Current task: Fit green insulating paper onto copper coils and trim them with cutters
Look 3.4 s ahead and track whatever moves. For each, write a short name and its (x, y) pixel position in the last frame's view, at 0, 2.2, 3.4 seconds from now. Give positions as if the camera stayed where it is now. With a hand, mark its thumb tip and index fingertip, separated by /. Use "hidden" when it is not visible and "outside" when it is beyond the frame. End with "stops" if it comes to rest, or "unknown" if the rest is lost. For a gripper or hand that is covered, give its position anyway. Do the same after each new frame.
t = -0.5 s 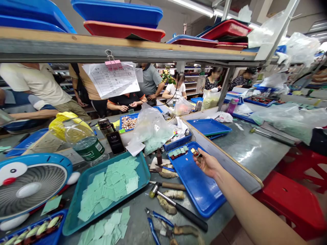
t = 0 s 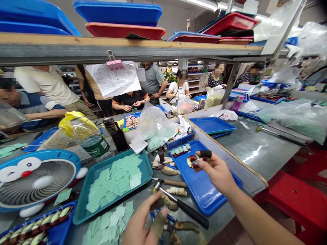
copper coil with green paper: (193, 161) outside outside
small black-handled mallet: (181, 203) outside outside
left hand: (164, 214)/(162, 195) outside outside
right hand: (197, 162)/(197, 154) outside outside

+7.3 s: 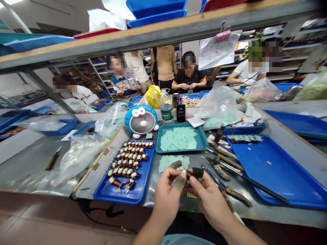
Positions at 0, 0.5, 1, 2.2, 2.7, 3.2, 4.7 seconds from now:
copper coil with bare leads: (186, 178) (196, 187) (195, 181) (191, 193) (182, 193) (185, 199) (188, 197)
left hand: (183, 175)/(181, 177) (204, 199)/(200, 177) (196, 200)/(196, 167) (202, 213)/(198, 185) (188, 201)/(188, 189) (194, 208)/(191, 197) (194, 207)/(195, 195)
right hand: (191, 180)/(188, 172) (206, 185)/(199, 187) (202, 179)/(200, 179) unknown

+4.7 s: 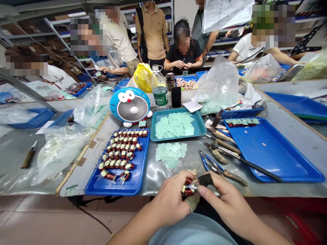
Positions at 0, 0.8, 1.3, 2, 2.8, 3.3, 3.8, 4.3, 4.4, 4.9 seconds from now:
copper coil with bare leads: (189, 188) (188, 190) (189, 195) (189, 196) (191, 197) (188, 195) (189, 196) (190, 199) (189, 203) (190, 199)
left hand: (195, 197)/(196, 185) (192, 196)/(193, 187) (196, 202)/(195, 193) (193, 203)/(193, 194) (194, 206)/(193, 195) (192, 202)/(192, 193) (191, 203)/(192, 193) (195, 207)/(194, 198) stops
right hand: (199, 188)/(196, 190) (201, 191)/(198, 189) (198, 188)/(203, 199) (198, 194)/(198, 199) (200, 196)/(201, 201) (194, 194)/(200, 197) (192, 194)/(200, 199) (197, 198)/(197, 201) (197, 200)/(199, 203) (195, 200)/(198, 204)

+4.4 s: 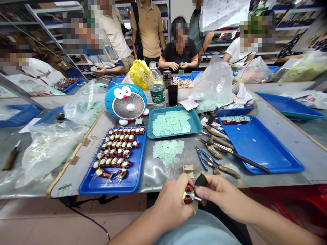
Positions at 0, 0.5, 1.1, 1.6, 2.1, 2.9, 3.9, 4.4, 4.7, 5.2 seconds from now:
copper coil with bare leads: (189, 195) (189, 192) (189, 188) (189, 193) (190, 193) (186, 190) (181, 176) (181, 180) (181, 179) (184, 180)
left hand: (193, 200)/(193, 192) (191, 199)/(192, 190) (188, 195)/(190, 184) (190, 200)/(192, 190) (194, 202)/(194, 192) (195, 200)/(191, 188) (192, 187)/(187, 171) (191, 190)/(188, 175) (192, 189)/(189, 175) (193, 189)/(191, 176)
right hand: (196, 191)/(197, 195) (194, 192)/(197, 196) (196, 185)/(197, 193) (200, 192)/(200, 197) (198, 190)/(197, 194) (195, 188)/(195, 193) (196, 171)/(193, 169) (187, 174)/(189, 181) (191, 174)/(186, 181) (192, 177)/(191, 183)

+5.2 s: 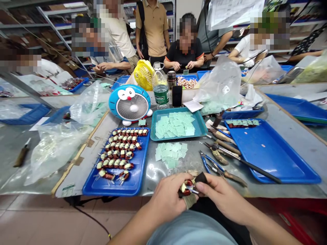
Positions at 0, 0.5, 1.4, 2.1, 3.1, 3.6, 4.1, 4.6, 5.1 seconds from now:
left hand: (196, 198)/(195, 184) (198, 201)/(195, 186) (198, 204)/(195, 186) (196, 205)/(190, 183) (194, 205)/(190, 184) (193, 198)/(190, 186) (192, 200)/(193, 187) (198, 207)/(195, 187) (198, 210)/(195, 190)
right hand: (196, 186)/(195, 191) (195, 189)/(194, 191) (197, 189)/(194, 191) (194, 193)/(196, 196) (191, 198)/(191, 197) (192, 194)/(190, 193) (194, 196)/(194, 196) (196, 192)/(194, 190) (193, 194)/(198, 197)

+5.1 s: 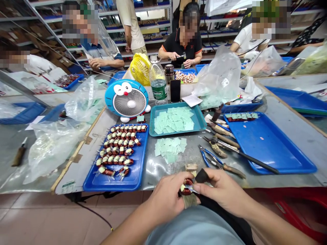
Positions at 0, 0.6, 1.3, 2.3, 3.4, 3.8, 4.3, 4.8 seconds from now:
copper coil with bare leads: (187, 186) (186, 184) (179, 170) (184, 183) (181, 184) (178, 184) (172, 182) (177, 183)
pliers with brown taped handles: (224, 168) (224, 168) (222, 165) (210, 185) (203, 190) (203, 187) (207, 189) (208, 189)
left hand: (197, 201)/(194, 182) (199, 198)/(194, 177) (187, 173)/(182, 167) (189, 183)/(190, 180) (191, 199)/(186, 179) (190, 197)/(183, 177) (165, 178)/(179, 179) (167, 176)/(181, 183)
right hand: (192, 187)/(197, 189) (193, 180)/(192, 184) (217, 172)/(225, 171) (212, 191)/(213, 190) (196, 197)/(196, 193) (198, 201)/(197, 191) (199, 202)/(199, 192) (204, 196)/(210, 199)

